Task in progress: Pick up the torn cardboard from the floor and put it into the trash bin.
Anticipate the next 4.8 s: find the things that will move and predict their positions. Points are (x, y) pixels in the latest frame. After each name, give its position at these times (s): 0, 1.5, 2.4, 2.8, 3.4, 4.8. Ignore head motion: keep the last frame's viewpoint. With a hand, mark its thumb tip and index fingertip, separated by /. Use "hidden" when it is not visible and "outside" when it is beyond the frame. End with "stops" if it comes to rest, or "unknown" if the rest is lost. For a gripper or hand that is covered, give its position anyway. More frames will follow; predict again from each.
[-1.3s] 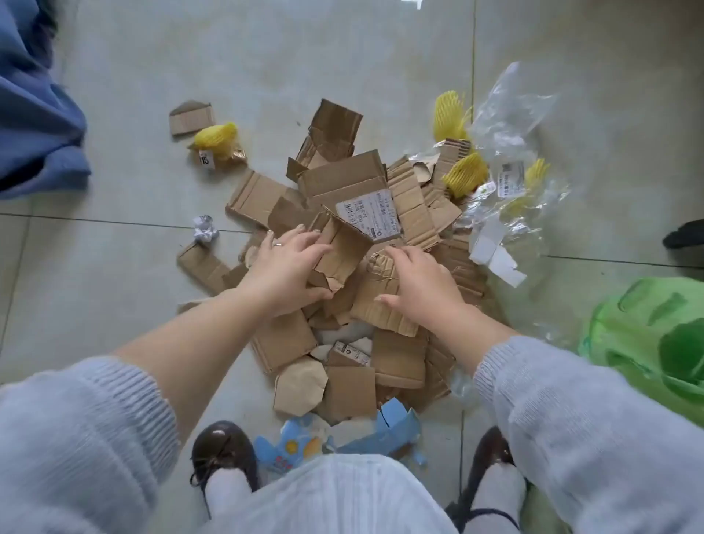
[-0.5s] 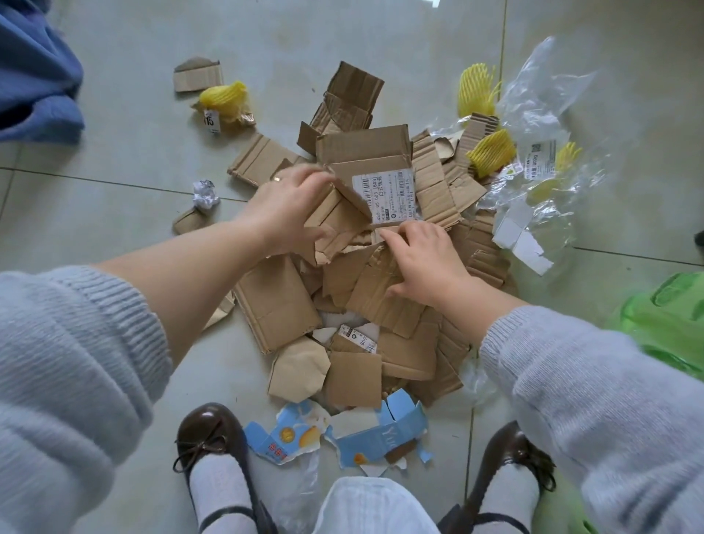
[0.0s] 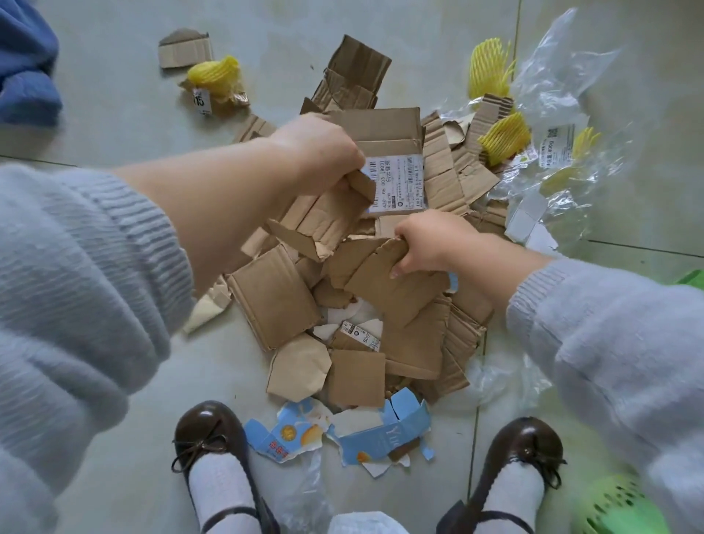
folded brown cardboard pieces: (328, 215) (291, 299) (296, 139) outside outside hidden
bunch of corrugated cardboard scraps: (391, 281) (374, 174) (591, 86) hidden outside outside
left hand: (338, 167)/(341, 171) (266, 279)/(245, 298) (254, 147)/(253, 137) unknown
right hand: (389, 274)/(406, 247) (385, 167)/(405, 164) (572, 109)/(586, 97) unknown

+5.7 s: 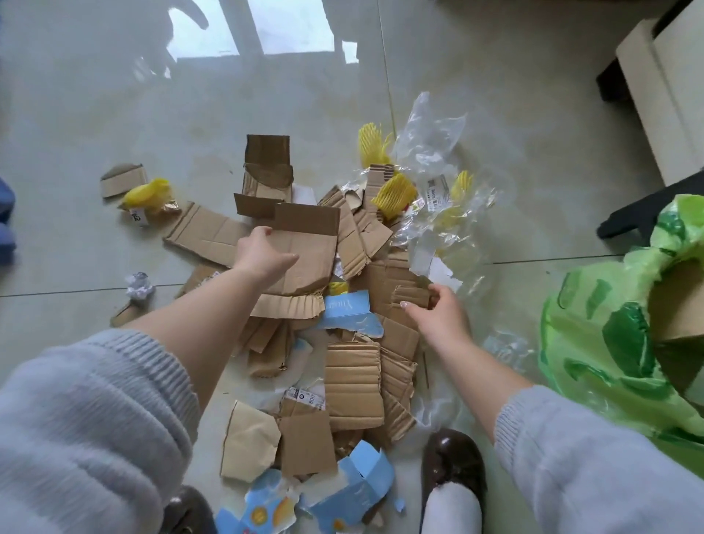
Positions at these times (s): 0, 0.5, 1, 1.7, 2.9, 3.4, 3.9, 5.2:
flattened cardboard box with flaps: (299, 260) (297, 259) (283, 248) (357, 405) (327, 395) (310, 373) (256, 347) outside
long creased cardboard pieces: (396, 292) (389, 294) (403, 276) (444, 399) (408, 406) (400, 375) (390, 348) outside
left hand: (298, 251)/(267, 227) (285, 265)/(236, 235) (266, 236)/(254, 234) (339, 376)/(325, 371) (311, 384)/(303, 369) (291, 364)/(288, 353) (235, 341)/(234, 328) outside
right hand: (402, 300)/(427, 285) (392, 298)/(408, 290) (411, 268)/(423, 259) (440, 367)/(444, 365) (394, 376)/(393, 373) (403, 357)/(394, 351) (394, 333)/(382, 327) outside

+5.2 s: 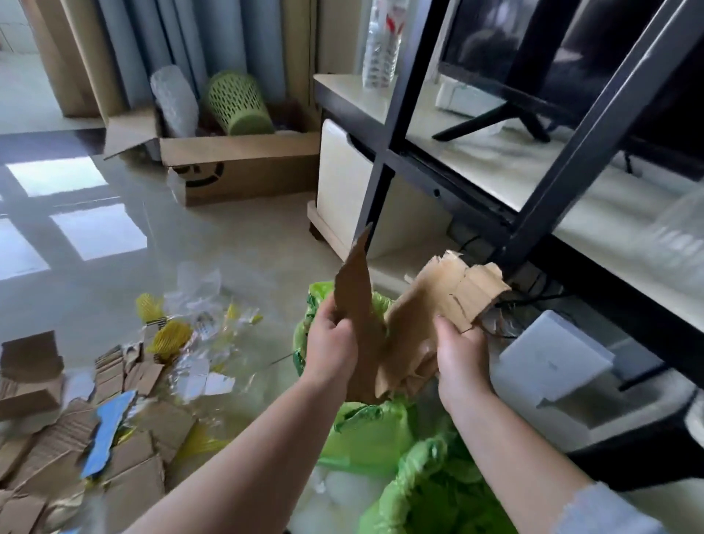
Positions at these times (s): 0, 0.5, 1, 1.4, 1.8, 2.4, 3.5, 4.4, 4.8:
flattened cardboard box with flaps: (357, 314) (349, 374) (310, 417) hidden hidden hidden hidden hidden hidden
long creased cardboard pieces: (431, 314) (371, 338) (362, 351) (362, 351) hidden hidden hidden hidden hidden
left hand: (353, 323)/(367, 297) (353, 347)/(348, 322) outside outside outside outside outside outside outside
right hand: (439, 311)/(444, 303) (354, 344)/(379, 311) outside/(175, 494) outside outside outside outside outside outside

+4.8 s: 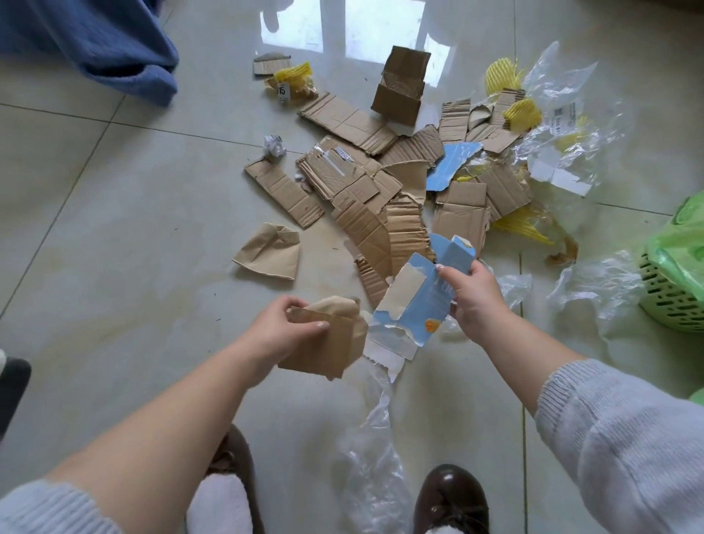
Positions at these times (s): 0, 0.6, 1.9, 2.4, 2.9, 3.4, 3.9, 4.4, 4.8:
square brown cardboard piece: (322, 341) (276, 340) (286, 338) (350, 254) outside outside outside outside hidden
torn blue carton piece: (421, 292) (391, 357) (372, 361) (461, 288) outside outside outside outside hidden
blue carton scrap with orange print: (334, 360) (266, 372) (284, 372) (340, 301) hidden hidden hidden hidden hidden
left hand: (328, 321)/(313, 310) (278, 318)/(271, 309) (279, 317)/(271, 313) (336, 237)/(329, 225) outside outside outside outside outside
right hand: (435, 267)/(441, 258) (394, 333)/(395, 322) (380, 333)/(379, 316) (486, 255)/(499, 238) outside outside outside outside outside

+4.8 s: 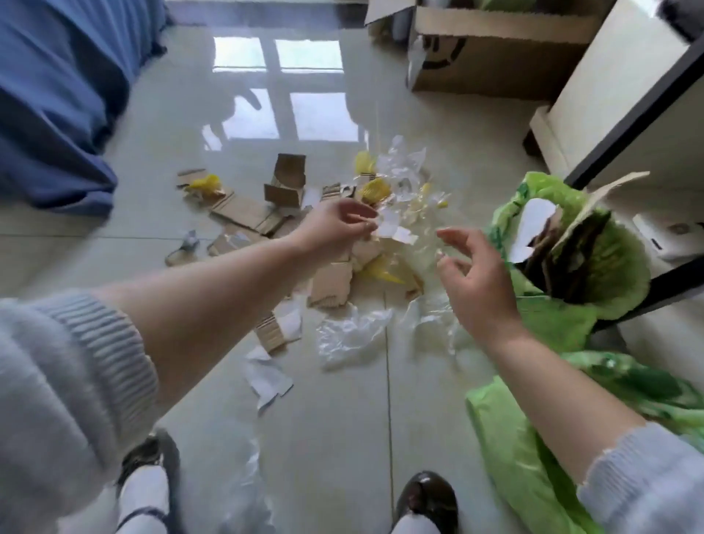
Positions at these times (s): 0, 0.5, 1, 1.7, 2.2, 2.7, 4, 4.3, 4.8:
crumpled tan paper piece: (163, 326) (163, 326) (163, 326) (174, 321) (178, 339) (168, 328) (185, 286) (179, 285) (221, 261)
white paper and cardboard scraps: (266, 377) (266, 377) (248, 374) (262, 335) (252, 335) (261, 333) (238, 273) (233, 269) (281, 234)
narrow cardboard strip: (185, 275) (185, 275) (185, 275) (185, 275) (185, 275) (185, 275) (207, 287) (206, 287) hidden
left hand: (376, 227)/(378, 218) (141, 317)/(146, 308) (161, 334)/(166, 330) (162, 331)/(179, 315) (176, 322)/(199, 305) (180, 311)/(179, 305) (187, 271)/(198, 265) (183, 276)/(195, 265) (225, 253)/(238, 249)
right hand: (437, 254)/(432, 231) (252, 378)/(265, 355) (244, 376)/(251, 369) (252, 341)/(264, 340) (249, 342)/(246, 311) (262, 324)/(260, 306) (236, 270)/(243, 261) (230, 268)/(238, 253) (277, 236)/(281, 232)

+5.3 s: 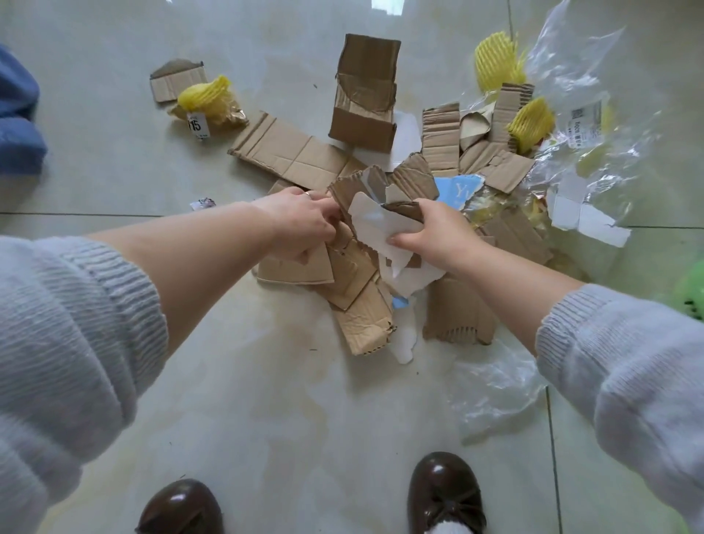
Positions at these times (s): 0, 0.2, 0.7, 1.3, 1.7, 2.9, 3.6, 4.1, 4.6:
crumpled tan paper piece: (295, 262) (296, 262) (366, 203) outside hidden hidden hidden hidden hidden
white paper and cardboard scraps: (387, 229) (405, 230) (627, 242) hidden hidden hidden hidden hidden hidden
small brown cardboard scrap: (365, 319) (365, 319) (365, 319) (365, 319) (365, 319) (365, 319) (365, 319) (351, 310) (366, 307)
rectangular cardboard with ribbed edge: (460, 310) (460, 310) (460, 310) (460, 310) (460, 310) (460, 310) (460, 310) (451, 290) (518, 280)
left hand: (307, 260)/(329, 239) (306, 256)/(325, 231) (369, 178)/(378, 153) outside unknown
right hand: (386, 236)/(398, 216) (399, 231)/(414, 212) (604, 267)/(600, 244) unknown

